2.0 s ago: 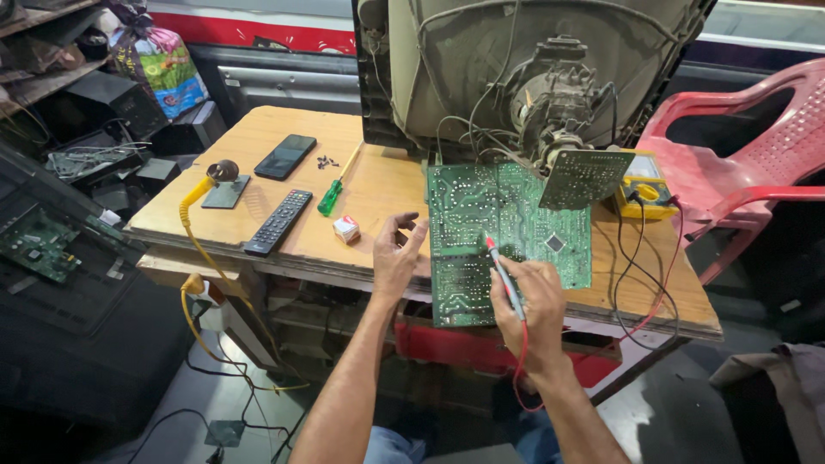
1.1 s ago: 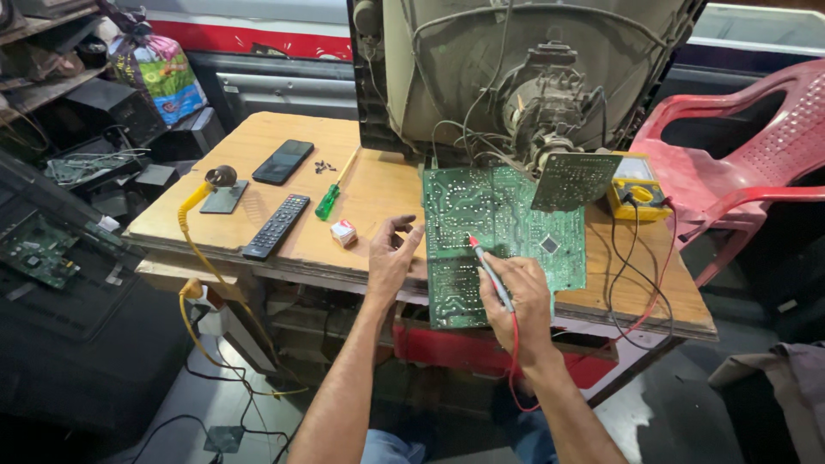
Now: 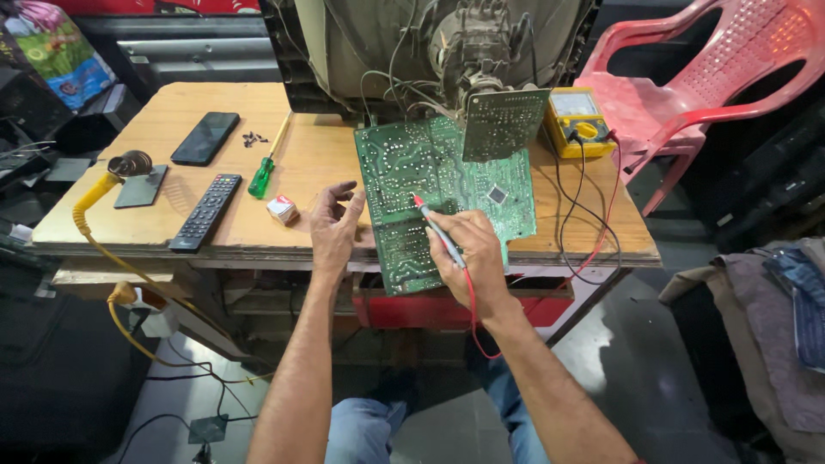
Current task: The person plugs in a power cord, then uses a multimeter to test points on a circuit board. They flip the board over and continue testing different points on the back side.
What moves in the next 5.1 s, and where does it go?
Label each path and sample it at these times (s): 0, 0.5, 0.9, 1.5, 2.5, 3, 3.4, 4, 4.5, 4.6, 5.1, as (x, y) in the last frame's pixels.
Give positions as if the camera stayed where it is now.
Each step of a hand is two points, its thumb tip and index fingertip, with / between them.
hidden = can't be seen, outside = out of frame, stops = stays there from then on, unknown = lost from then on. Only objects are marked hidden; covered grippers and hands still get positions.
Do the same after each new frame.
red and grey multimeter probe: (440, 232) (442, 231) (444, 233) (441, 237) (438, 235) (437, 235) (438, 236) (436, 237) (469, 231) stops
right hand: (430, 237)/(429, 214) (432, 235)/(432, 213) (435, 234)/(433, 214) (431, 239)/(430, 218) (429, 239)/(426, 216) (427, 240)/(426, 217) (428, 239)/(426, 216) (426, 241)/(426, 217) (459, 229)/(460, 214) stops

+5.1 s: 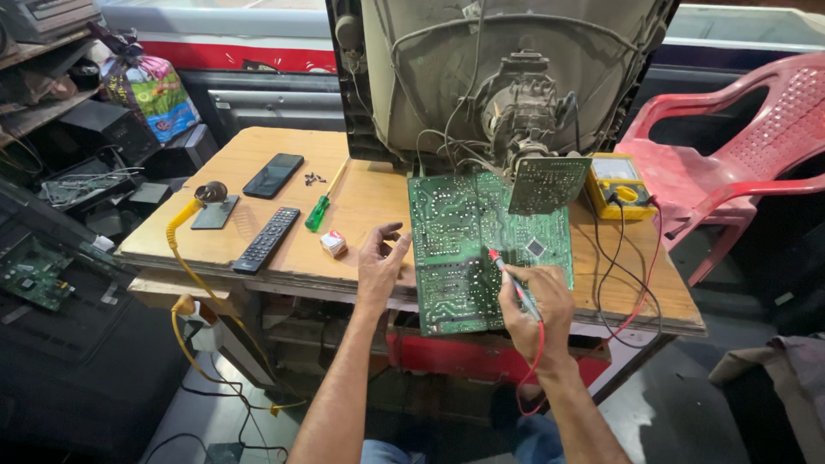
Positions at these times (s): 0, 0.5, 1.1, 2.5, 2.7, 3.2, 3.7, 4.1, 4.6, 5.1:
red and grey multimeter probe: (514, 285) (515, 284) (500, 287) (477, 299) (477, 299) (475, 298) (460, 280) (441, 241) (441, 254) (441, 252)
right hand: (504, 278)/(506, 267) (506, 279)/(509, 267) (490, 284)/(494, 272) (465, 296)/(468, 285) (465, 296)/(469, 285) (465, 297)/(468, 284) (452, 284)/(456, 267) (434, 250)/(432, 228) (437, 262)/(433, 240) (436, 260)/(433, 237)

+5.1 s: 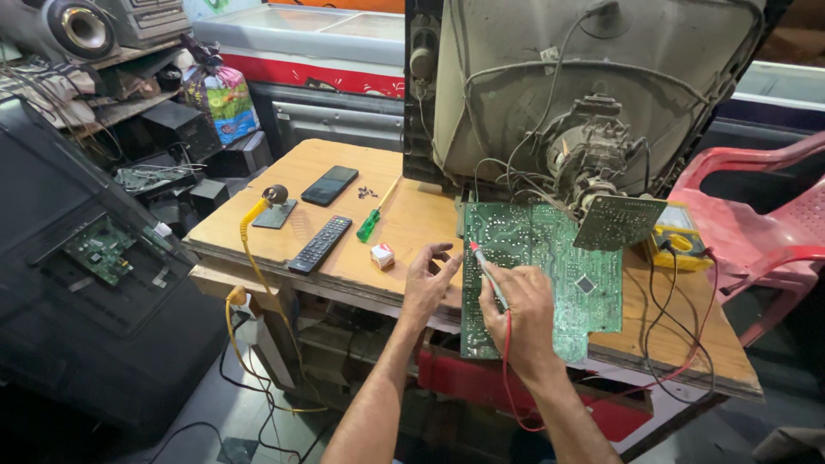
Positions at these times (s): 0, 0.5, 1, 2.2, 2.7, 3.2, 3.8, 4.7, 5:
left hand: (461, 260)/(452, 247) (458, 259)/(451, 247) (453, 261)/(448, 249) (450, 262)/(445, 252) (450, 262)/(445, 251) (451, 262)/(446, 251) (450, 263)/(444, 251) (449, 239)/(454, 230) (455, 246)/(460, 233)

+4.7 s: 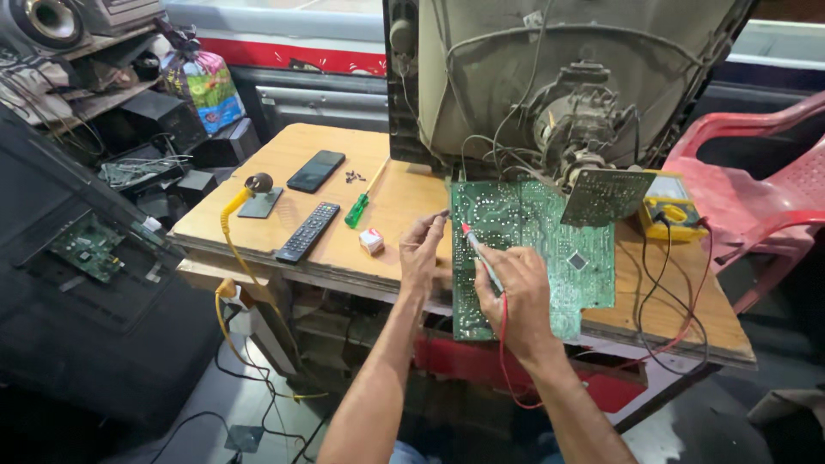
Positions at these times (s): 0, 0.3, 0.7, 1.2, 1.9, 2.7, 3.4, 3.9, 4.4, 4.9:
red and grey multimeter probe: (483, 259) (482, 258) (481, 259) (480, 259) (482, 259) (482, 259) (494, 271) (513, 293) outside (706, 205)
left hand: (440, 220)/(445, 211) (446, 227)/(451, 214) (449, 230)/(451, 209) (446, 234)/(448, 211) (445, 234)/(449, 212) (445, 234)/(449, 215) (444, 232)/(448, 212) (445, 229)/(448, 210) (425, 232)/(435, 218) (417, 231)/(428, 222)
right hand: (478, 269)/(476, 245) (477, 270)/(476, 244) (476, 268)/(474, 244) (476, 269)/(476, 248) (477, 270)/(478, 246) (475, 270)/(476, 244) (491, 277)/(492, 261) (514, 293)/(514, 288) outside/(819, 242) (649, 233)/(692, 205)

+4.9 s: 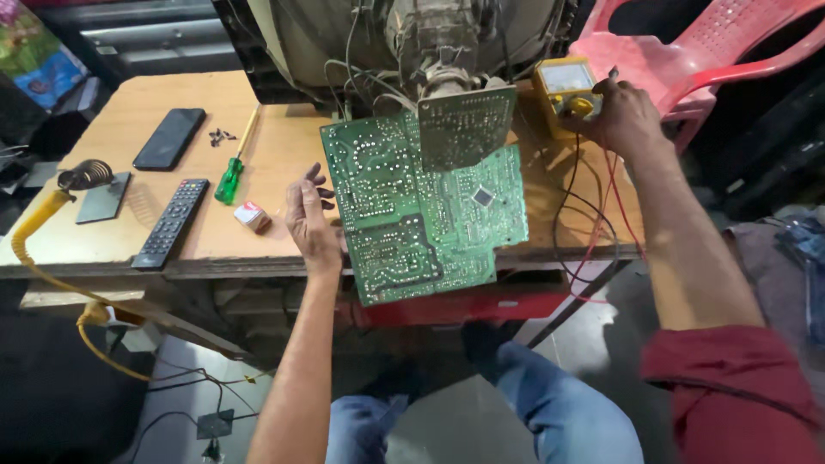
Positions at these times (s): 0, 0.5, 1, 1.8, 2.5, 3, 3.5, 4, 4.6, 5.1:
red and grey multimeter probe: (611, 82) (603, 93) (618, 81) (613, 85) (608, 88) (603, 84) (611, 82) (643, 58) (458, 218) (385, 210)
yellow multimeter: (570, 95) (567, 89) (581, 69) (575, 75) (572, 80) (572, 80) (576, 78) (557, 91) stops
left hand: (306, 184)/(318, 168) (302, 187)/(315, 172) (304, 188)/(315, 170) (304, 187)/(318, 172) (303, 187)/(317, 172) (303, 187)/(317, 172) (308, 188)/(322, 174) (328, 185)/(336, 173) (345, 179)/(345, 155) (349, 178)/(345, 152)
right hand: (560, 126)/(599, 85) (541, 124)/(601, 85) (544, 102)/(604, 71) (531, 113)/(602, 79) (552, 92)/(590, 82) (566, 96)/(584, 91) (579, 75)/(596, 76) (627, 60)/(627, 74) (459, 228)/(456, 210) (381, 222)/(373, 199)

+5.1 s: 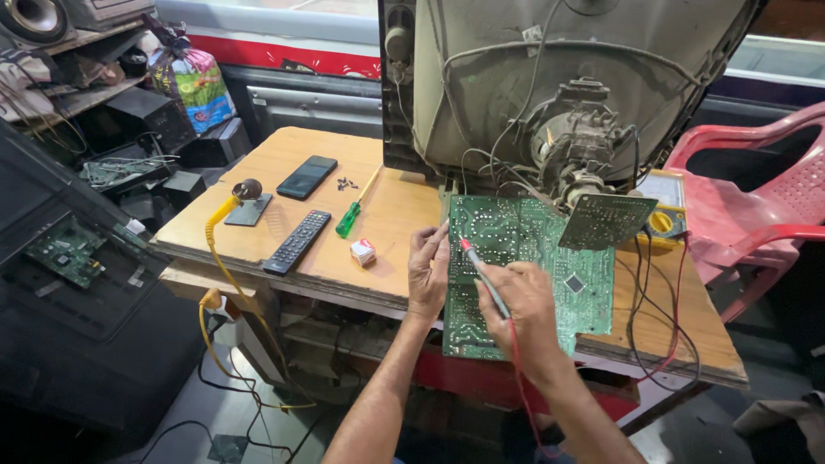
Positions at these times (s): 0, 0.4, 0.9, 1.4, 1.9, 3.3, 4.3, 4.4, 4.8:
red and grey multimeter probe: (486, 278) (479, 274) (476, 275) (475, 278) (471, 279) (488, 317) (643, 320) (629, 317) (625, 312)
left hand: (446, 244)/(449, 223) (445, 242)/(447, 222) (441, 248)/(444, 228) (436, 250)/(439, 230) (437, 250)/(440, 230) (436, 248)/(440, 227) (414, 231)/(426, 220) (411, 229)/(425, 218) (422, 234)/(432, 225)
right hand: (479, 288)/(479, 266) (473, 287)/(472, 261) (472, 289)/(470, 261) (471, 292)/(470, 260) (468, 296)/(467, 263) (487, 327)/(490, 309) (621, 286)/(645, 279) (606, 283)/(628, 277) (600, 276)/(614, 273)

